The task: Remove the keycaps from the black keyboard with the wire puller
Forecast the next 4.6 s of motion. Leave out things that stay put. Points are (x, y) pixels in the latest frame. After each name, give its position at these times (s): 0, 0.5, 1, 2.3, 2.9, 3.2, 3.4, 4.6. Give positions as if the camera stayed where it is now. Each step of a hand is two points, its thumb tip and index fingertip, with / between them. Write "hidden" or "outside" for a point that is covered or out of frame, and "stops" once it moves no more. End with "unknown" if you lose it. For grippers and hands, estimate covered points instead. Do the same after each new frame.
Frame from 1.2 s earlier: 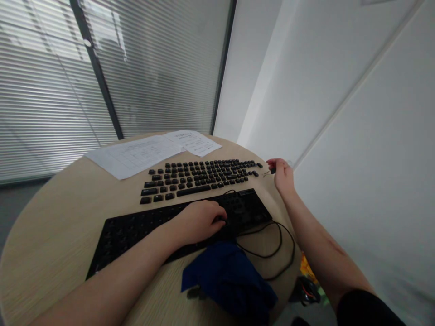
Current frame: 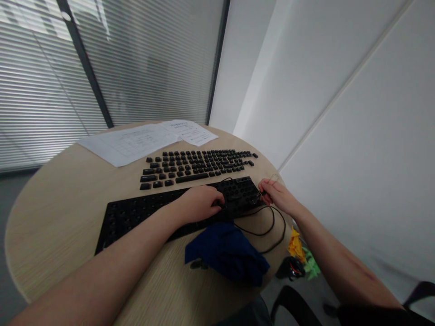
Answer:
wire keycap puller with black handle: (265, 192) (264, 193) (267, 196) (272, 197) (252, 182) (245, 188) (245, 189) (237, 188)
black keycap: hidden hidden hidden (259, 203) (228, 185) stops
left hand: (218, 209)/(222, 206) (216, 211)/(222, 206) (216, 211)/(222, 207) (216, 211)/(223, 206) (229, 195)/(230, 182) (223, 193)/(223, 191) stops
right hand: (258, 183)/(262, 192) (257, 186)/(262, 195) (261, 191)/(264, 201) (274, 188)/(274, 198) (254, 177)/(250, 187) (247, 182)/(244, 192) (247, 185)/(242, 193) (231, 191)/(228, 185)

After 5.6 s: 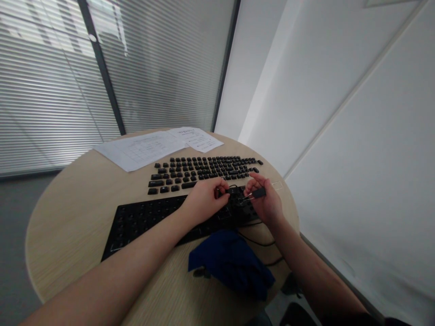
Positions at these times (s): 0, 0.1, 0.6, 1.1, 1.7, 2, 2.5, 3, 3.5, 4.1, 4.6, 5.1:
wire keycap puller with black handle: (258, 193) (259, 193) (259, 192) (261, 193) (250, 197) (268, 181) (274, 182) (280, 183) (287, 184) (276, 197) (275, 198) (277, 201)
black keycap: (218, 192) (218, 192) (218, 191) (218, 193) (233, 194) (251, 179) (255, 177) (252, 173) stops
left hand: (226, 196)/(227, 195) (225, 196)/(227, 194) (226, 196)/(228, 194) (227, 197)/(229, 195) (227, 199)/(228, 198) (228, 198)/(233, 186) (229, 203)/(233, 190) (230, 205)/(234, 192) (227, 212)/(231, 206) (228, 219)/(232, 205) stops
right hand: (265, 177)/(251, 176) (264, 176)/(252, 176) (265, 176)/(255, 176) (259, 180)/(250, 184) (234, 199)/(233, 194) (254, 182)/(253, 180) (257, 180)/(255, 177) (254, 175)/(252, 174) (288, 169)/(275, 182) (270, 186)/(273, 200) (267, 189)/(273, 202) (270, 191)/(275, 205)

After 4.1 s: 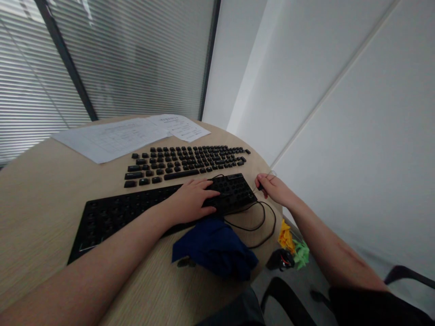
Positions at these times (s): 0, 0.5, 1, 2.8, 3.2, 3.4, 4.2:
wire keycap puller with black handle: (261, 186) (260, 186) (261, 189) (273, 192) (276, 191) (274, 192) (237, 204)
black keycap: hidden hidden hidden (255, 198) (255, 198) (255, 198) (223, 191)
left hand: (214, 209)/(218, 195) (215, 209)/(219, 195) (214, 209)/(219, 195) (215, 210)/(219, 195) (215, 211)/(219, 196) (214, 211)/(218, 195) (223, 194)/(223, 194)
right hand: (255, 175)/(258, 188) (252, 178)/(258, 190) (255, 180)/(259, 193) (266, 185)/(261, 197) (269, 182)/(266, 193) (267, 183)/(264, 195) (235, 204)/(231, 211)

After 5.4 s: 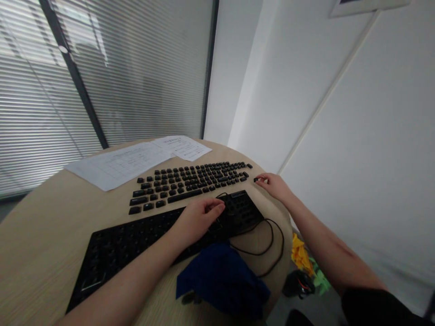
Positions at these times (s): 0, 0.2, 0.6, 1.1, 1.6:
right hand: (255, 184)/(253, 182) (255, 181)/(253, 180) (252, 179)/(250, 176) stops

